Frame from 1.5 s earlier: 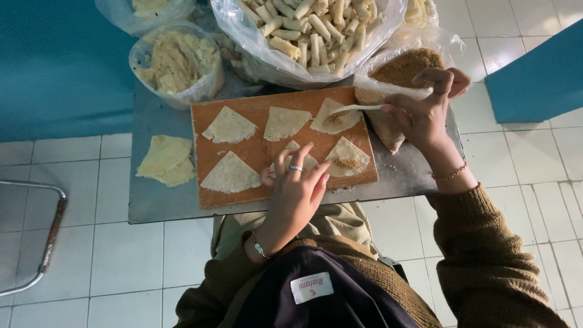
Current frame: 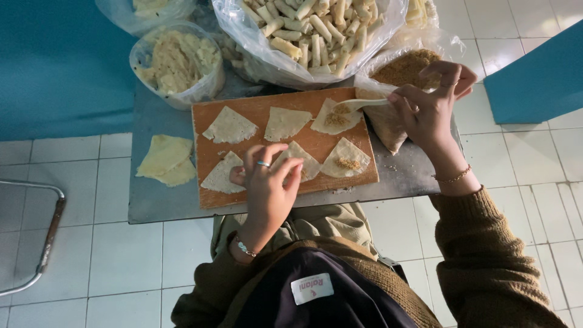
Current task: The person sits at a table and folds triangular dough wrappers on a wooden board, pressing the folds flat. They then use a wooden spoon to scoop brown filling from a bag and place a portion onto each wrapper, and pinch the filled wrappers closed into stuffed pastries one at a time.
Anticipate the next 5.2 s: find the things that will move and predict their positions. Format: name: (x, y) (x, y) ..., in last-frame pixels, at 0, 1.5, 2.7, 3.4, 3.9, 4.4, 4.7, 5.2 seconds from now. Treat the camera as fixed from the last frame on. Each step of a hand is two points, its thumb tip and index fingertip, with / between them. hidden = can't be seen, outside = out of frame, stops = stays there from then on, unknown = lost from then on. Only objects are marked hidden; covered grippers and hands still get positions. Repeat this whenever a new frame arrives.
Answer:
pale spoon: (364, 104) (314, 125) (421, 79) (366, 93) (320, 104) stops
left hand: (299, 167)/(298, 163) (240, 159)/(240, 154) (237, 160)/(237, 157) (248, 160)/(248, 155) (276, 142)/(283, 122) (276, 141)/(288, 124) (275, 143)/(288, 123) (275, 145)/(281, 125)
right hand: (392, 98)/(399, 100) (327, 137)/(329, 132) (455, 73)/(454, 77) (400, 79)/(402, 93) (342, 91)/(343, 93) (335, 95)/(338, 93) (335, 95)/(338, 92) (341, 93)/(345, 95)

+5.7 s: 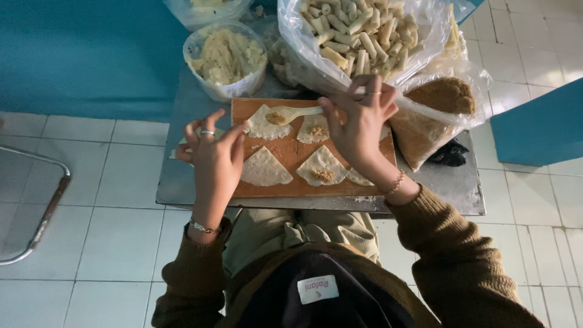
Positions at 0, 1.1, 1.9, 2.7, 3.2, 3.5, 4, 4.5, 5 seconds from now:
pale spoon: (302, 112) (303, 109) (439, 105) (434, 105) (446, 102) (433, 103) (454, 97) (457, 99) (434, 109)
left hand: (242, 140)/(247, 128) (251, 151)/(264, 142) (247, 148)/(261, 138) (238, 145)/(240, 144) (235, 144)/(236, 143) stops
right hand: (323, 104)/(331, 106) (317, 104)/(328, 103) (462, 108)/(465, 108) (461, 102)/(463, 101) (474, 98)/(476, 103) (456, 99)/(459, 102) (492, 96)/(489, 103) (489, 96)/(484, 110) (463, 103)/(461, 116)

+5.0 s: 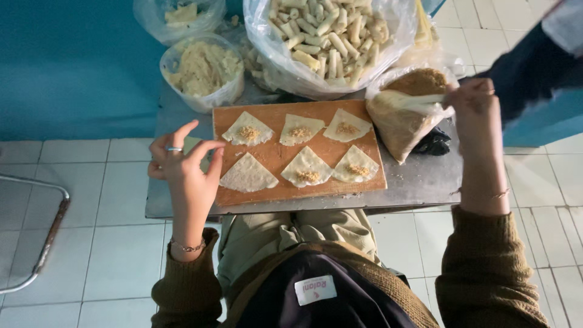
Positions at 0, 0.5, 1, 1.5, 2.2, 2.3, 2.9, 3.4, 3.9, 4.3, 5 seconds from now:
pale spoon: (416, 99) (284, 163) (266, 170) (282, 164) (403, 121) (437, 103) (420, 97) stops
left hand: (220, 154)/(222, 152) (227, 173)/(228, 170) (238, 183)/(228, 167) (269, 197)/(246, 140) (273, 188)/(247, 137) (273, 183)/(246, 136) (293, 175)/(282, 170) (292, 175)/(292, 168) (304, 177)/(308, 161) (305, 182)/(310, 158) (305, 181)/(303, 175)
right hand: (445, 91)/(445, 104) (312, 151)/(316, 153) (291, 177)/(298, 171) (311, 155)/(316, 155) (440, 124)/(433, 140) (469, 115)/(460, 128) (377, 150)/(381, 141) (327, 180)/(333, 168) (326, 175)/(330, 168) (318, 180)/(320, 160) (315, 187)/(317, 163)

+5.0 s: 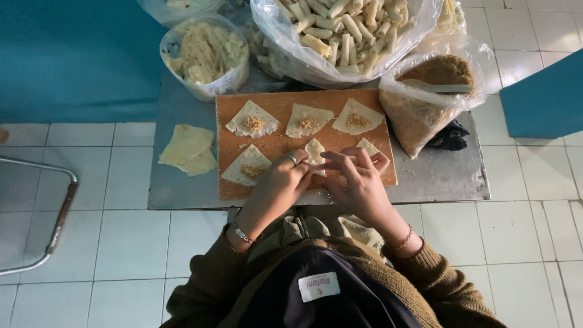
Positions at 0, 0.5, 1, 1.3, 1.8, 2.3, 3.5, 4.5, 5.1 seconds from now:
triangular dough wrapper: (315, 156) (315, 153) (314, 152) (313, 151) (313, 149) (313, 148) (312, 134) hidden hidden
left hand: (311, 173)/(310, 166) (311, 167)/(307, 160) (309, 168)/(308, 160) (307, 167)/(306, 160) (307, 164)/(310, 155) (306, 158)/(309, 151) (271, 155)/(273, 143) (231, 176)/(224, 174) (245, 167)/(238, 168)
right hand: (322, 180)/(325, 155) (319, 169)/(321, 160) (317, 172)/(317, 161) (317, 166)/(316, 158) (317, 164)/(316, 156) (319, 158)/(316, 152) (314, 143)/(311, 131) (328, 121)/(325, 114) (274, 178)/(284, 169)

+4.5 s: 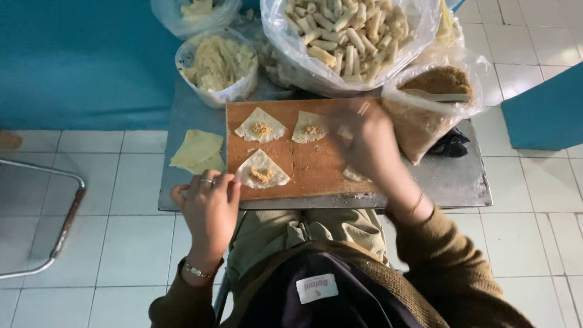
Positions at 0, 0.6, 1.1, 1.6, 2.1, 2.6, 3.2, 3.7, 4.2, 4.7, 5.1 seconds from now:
left hand: (237, 181)/(230, 179) (250, 172)/(243, 173) (250, 173)/(246, 161) (262, 173)/(261, 158) (260, 179)/(261, 165) (256, 190)/(260, 171) (257, 176)/(257, 170) (257, 173)/(255, 166) (259, 180)/(256, 173) (260, 173)/(257, 167) (260, 174)/(259, 167)
right hand: (332, 129)/(328, 122) (279, 183)/(288, 175) (279, 183)/(288, 174) (280, 185)/(284, 169) (279, 179)/(279, 156) (276, 185)/(268, 157) (271, 184)/(264, 156) (271, 179)/(268, 169) (274, 173)/(269, 168) (271, 178)/(269, 168) (268, 173)/(268, 166)

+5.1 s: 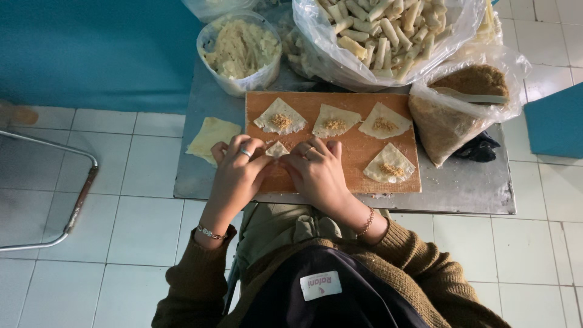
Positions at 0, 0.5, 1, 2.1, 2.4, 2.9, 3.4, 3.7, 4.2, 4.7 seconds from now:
triangular dough wrapper: (277, 152) (276, 151) (275, 149) (267, 131) (299, 133) hidden hidden hidden hidden hidden
left hand: (274, 166)/(273, 159) (272, 164)/(274, 155) (272, 160)/(269, 157) (255, 135)/(255, 124) (251, 126)/(248, 119) (259, 119)/(254, 117) (265, 114)/(264, 111) (270, 111)/(271, 99) (275, 119)/(276, 86) (273, 130)/(282, 117)
right hand: (283, 165)/(283, 158) (283, 165)/(281, 161) (285, 162)/(278, 152) (278, 143)/(273, 133) (306, 121)/(304, 117) (299, 124)/(308, 116) (293, 118)/(298, 112) (290, 115)/(294, 108) (284, 123)/(286, 91) (299, 126)/(293, 103)

